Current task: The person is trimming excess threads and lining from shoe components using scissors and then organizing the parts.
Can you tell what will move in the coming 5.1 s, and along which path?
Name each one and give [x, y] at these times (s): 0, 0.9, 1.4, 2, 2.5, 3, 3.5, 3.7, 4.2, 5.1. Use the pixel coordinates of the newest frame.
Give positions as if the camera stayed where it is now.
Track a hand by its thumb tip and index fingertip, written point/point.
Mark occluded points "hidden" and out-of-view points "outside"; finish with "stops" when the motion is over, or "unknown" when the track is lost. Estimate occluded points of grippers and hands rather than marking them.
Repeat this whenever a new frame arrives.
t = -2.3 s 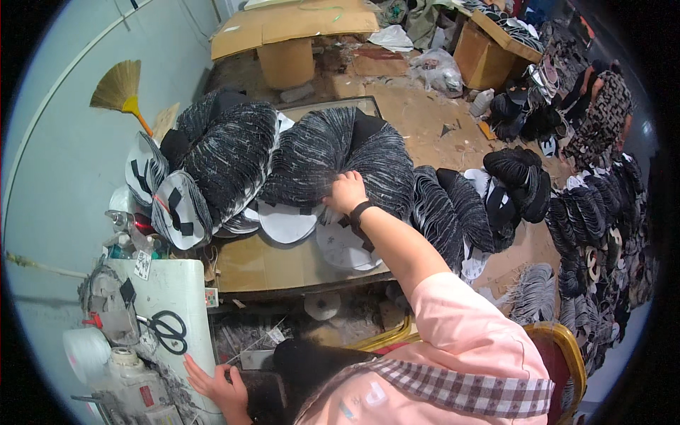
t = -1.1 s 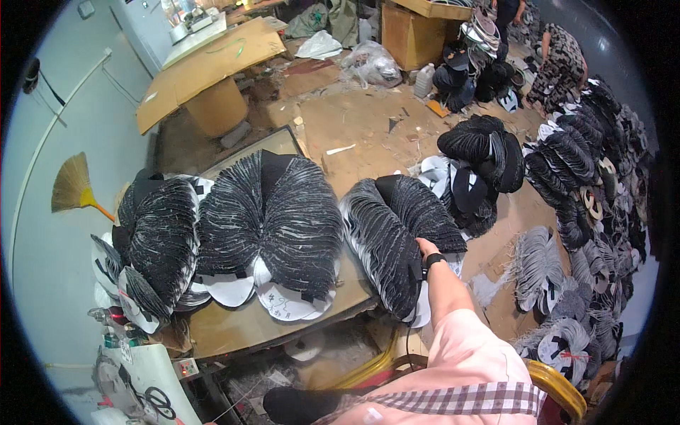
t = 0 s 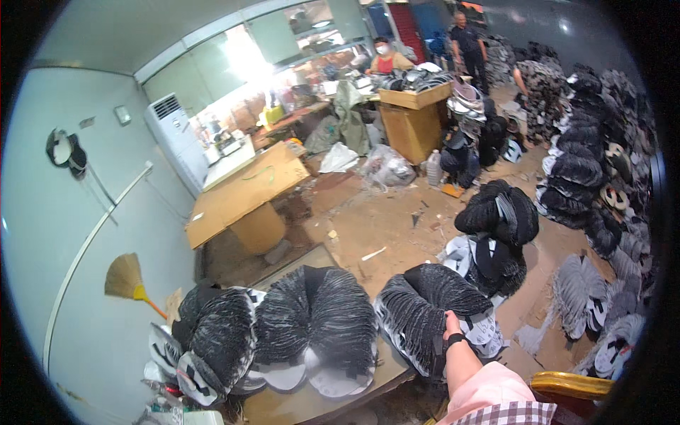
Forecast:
tied bundle of black and white shoe uppers: [433, 313] [442, 319] [294, 347] [312, 353] [312, 349] [317, 343] [316, 345] [319, 344] [321, 340] [321, 334]
left hand: outside outside [282, 415]/[272, 407] [299, 406]/[290, 403] [286, 408]/[289, 405] [285, 410]/[286, 410] [287, 413]/[285, 411] [288, 412]/[287, 411] [296, 407]/[291, 407] [298, 408]/[293, 409]
right hand: [443, 310]/[436, 313] [425, 304]/[440, 321] [276, 355]/[294, 353] [450, 295]/[450, 269] unknown

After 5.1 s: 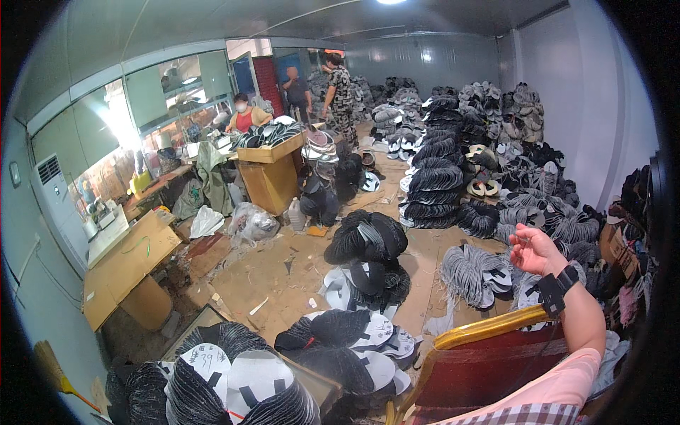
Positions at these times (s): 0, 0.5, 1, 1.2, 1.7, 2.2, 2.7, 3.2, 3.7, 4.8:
right hand: [518, 232]/[518, 224] [504, 223]/[508, 222] [512, 235]/[516, 235] [505, 234]/[506, 230] [504, 239]/[503, 229] [500, 239]/[503, 240] [499, 236]/[498, 244] [500, 237]/[502, 239] [499, 239]/[501, 241] [505, 239]/[506, 228]

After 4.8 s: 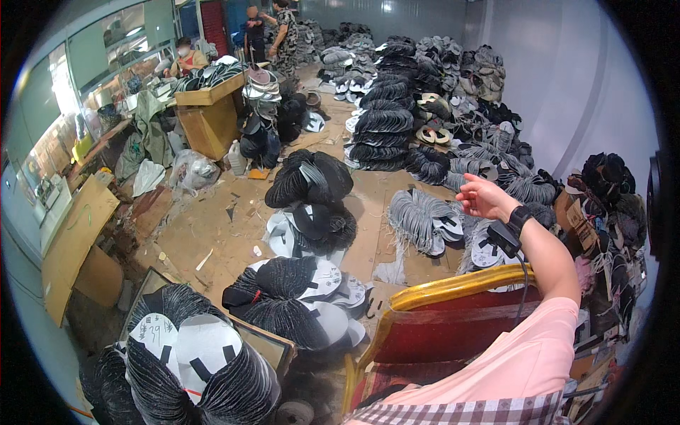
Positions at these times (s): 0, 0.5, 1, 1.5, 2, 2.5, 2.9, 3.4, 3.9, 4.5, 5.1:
right hand: [463, 187]/[464, 176] [458, 195]/[452, 193] [458, 204]/[461, 190] stops

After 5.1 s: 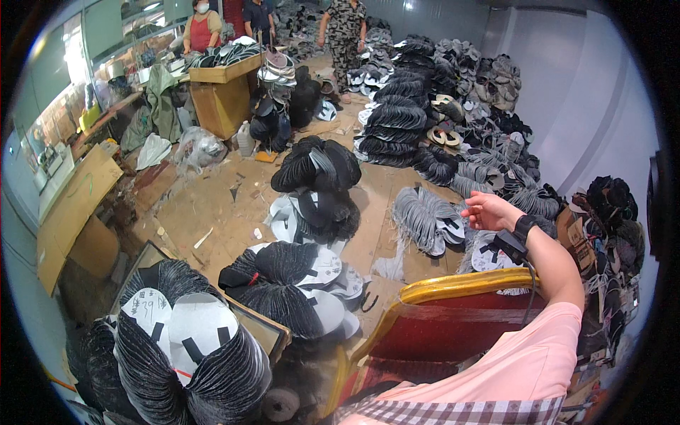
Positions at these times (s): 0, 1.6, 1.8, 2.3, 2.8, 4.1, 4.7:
right hand: [468, 201]/[472, 193] [467, 203]/[466, 199] [466, 201]/[465, 200] [474, 179]/[466, 178] [498, 148]/[489, 140] [498, 152]/[487, 145] [498, 153]/[488, 147]

